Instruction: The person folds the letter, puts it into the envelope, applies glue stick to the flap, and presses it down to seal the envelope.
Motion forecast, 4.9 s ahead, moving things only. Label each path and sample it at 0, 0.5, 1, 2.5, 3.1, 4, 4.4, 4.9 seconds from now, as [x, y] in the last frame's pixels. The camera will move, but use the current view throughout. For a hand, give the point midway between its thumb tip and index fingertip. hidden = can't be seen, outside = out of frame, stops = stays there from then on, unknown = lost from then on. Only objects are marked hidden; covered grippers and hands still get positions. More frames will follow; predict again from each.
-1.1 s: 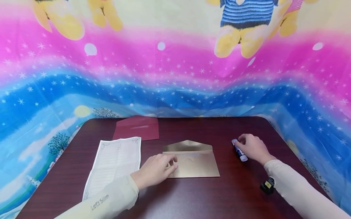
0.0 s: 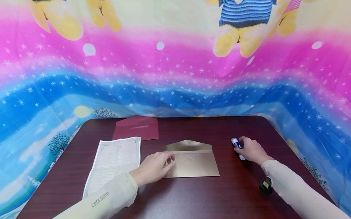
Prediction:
left hand: [176, 164] [176, 161] [177, 153] [184, 162] [197, 166] [177, 165] stops
right hand: [240, 146] [238, 142] [213, 150] [198, 163] [198, 163] [198, 163] [198, 163] [179, 163]

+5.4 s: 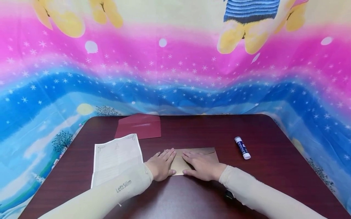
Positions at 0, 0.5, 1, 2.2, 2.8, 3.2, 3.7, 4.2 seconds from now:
gold envelope: [190, 161] [191, 161] [191, 161] [191, 161] [190, 152] [189, 146] [188, 140] [187, 133]
right hand: [184, 164] [206, 162] [209, 163] [202, 179] [199, 169] [197, 159] [196, 151] [194, 144]

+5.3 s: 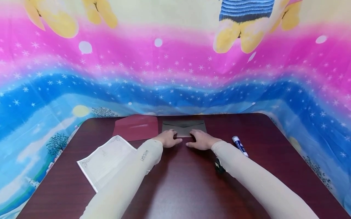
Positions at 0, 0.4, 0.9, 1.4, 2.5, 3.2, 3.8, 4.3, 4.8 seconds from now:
white letter paper: [112, 165] [112, 165] [112, 165] [112, 165] [112, 165] [115, 170] [113, 172] [113, 174] [112, 177]
left hand: [181, 136] [183, 129] [184, 131] [173, 134] [134, 151] [96, 171] [99, 170] [95, 168] [100, 163]
right hand: [190, 138] [188, 136] [186, 141] [181, 148] [172, 169] [172, 170] [172, 170] [168, 168] [170, 169]

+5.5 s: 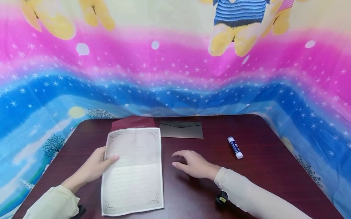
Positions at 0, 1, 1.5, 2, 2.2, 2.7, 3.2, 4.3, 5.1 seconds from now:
white letter paper: [133, 167] [174, 157] [179, 152] [178, 154] [178, 154] [179, 162] [179, 172] [172, 179] [172, 159]
left hand: [121, 151] [162, 142] [162, 152] [161, 153] [160, 152] [157, 155] [154, 162] [167, 170] [162, 157]
right hand: [174, 161] [193, 151] [197, 148] [197, 150] [198, 149] [200, 152] [199, 151] [186, 143] [186, 155]

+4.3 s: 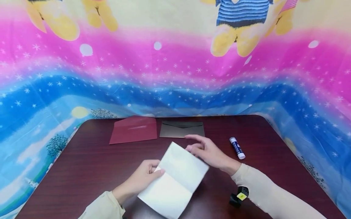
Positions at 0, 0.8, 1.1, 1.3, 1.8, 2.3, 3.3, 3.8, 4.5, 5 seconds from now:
white letter paper: [174, 179] [174, 159] [178, 171] [181, 178] [180, 184] [174, 163] [175, 168] [175, 172] [178, 169] [179, 167]
left hand: [169, 170] [164, 157] [164, 166] [165, 168] [176, 176] [167, 161] [160, 160] [161, 161] [152, 153] [135, 144]
right hand: [188, 143] [188, 155] [190, 157] [187, 159] [181, 158] [184, 155] [181, 175] [181, 169] [184, 167] [185, 164]

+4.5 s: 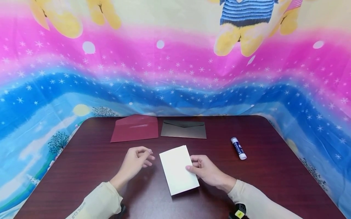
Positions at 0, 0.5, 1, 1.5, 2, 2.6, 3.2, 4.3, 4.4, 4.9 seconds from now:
white letter paper: [179, 169] [180, 167] [180, 166] [181, 166] [181, 166] [183, 165] [183, 165] [190, 162] stops
red envelope: [135, 128] [135, 128] [135, 128] [136, 128] [135, 130] [134, 132] [119, 130] [125, 140] [129, 140] [147, 147]
left hand: [153, 152] [136, 143] [123, 136] [116, 136] [117, 142] [112, 136] [97, 128] [112, 133] [118, 134] [135, 140]
right hand: [185, 167] [186, 164] [186, 163] [187, 163] [187, 163] [189, 162] [189, 161] [196, 159] [197, 158] [198, 157]

